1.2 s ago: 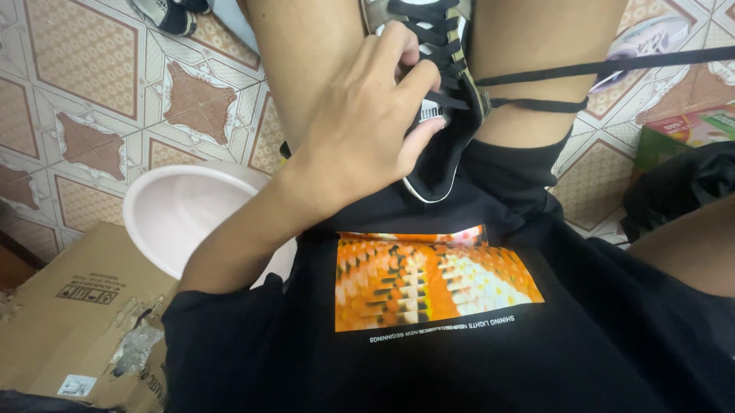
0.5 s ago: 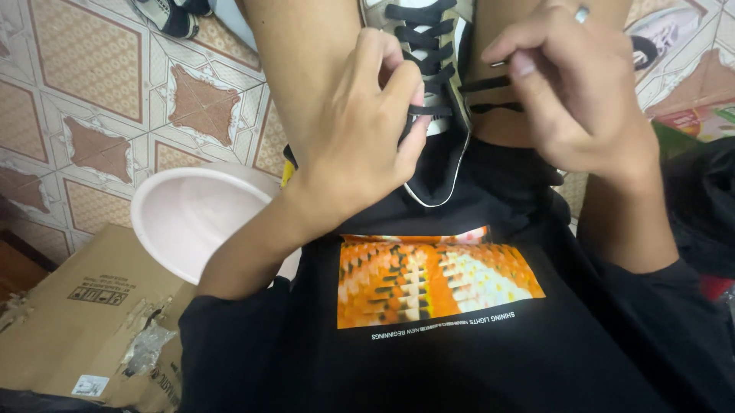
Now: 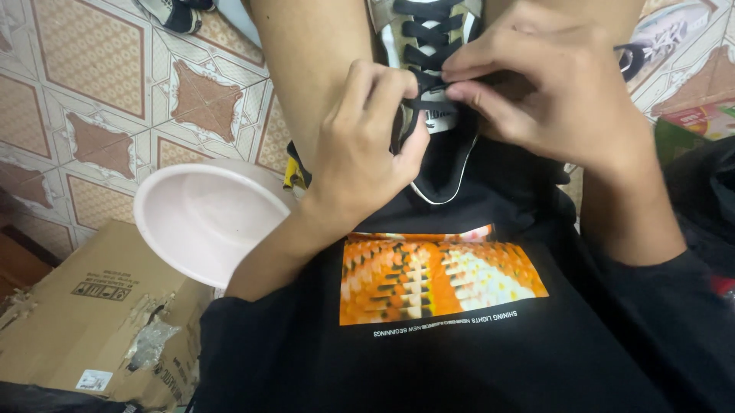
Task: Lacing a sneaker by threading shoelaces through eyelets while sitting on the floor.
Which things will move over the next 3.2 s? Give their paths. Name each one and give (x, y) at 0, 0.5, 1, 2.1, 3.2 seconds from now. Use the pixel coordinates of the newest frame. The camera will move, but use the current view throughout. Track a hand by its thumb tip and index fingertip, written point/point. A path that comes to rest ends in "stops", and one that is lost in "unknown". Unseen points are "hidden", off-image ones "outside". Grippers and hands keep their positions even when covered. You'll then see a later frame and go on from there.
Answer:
black shoelace: (439, 78) (424, 93) (420, 96) (423, 88) (419, 87)
left hand: (416, 117)/(414, 90) (410, 121)/(404, 95) (408, 118)/(396, 107) (420, 109)/(421, 99) (410, 116)/(395, 86)
right hand: (457, 91)/(455, 72) (447, 100)/(445, 84) (444, 95)/(440, 80) (448, 77)/(434, 53) (439, 87)/(454, 91)

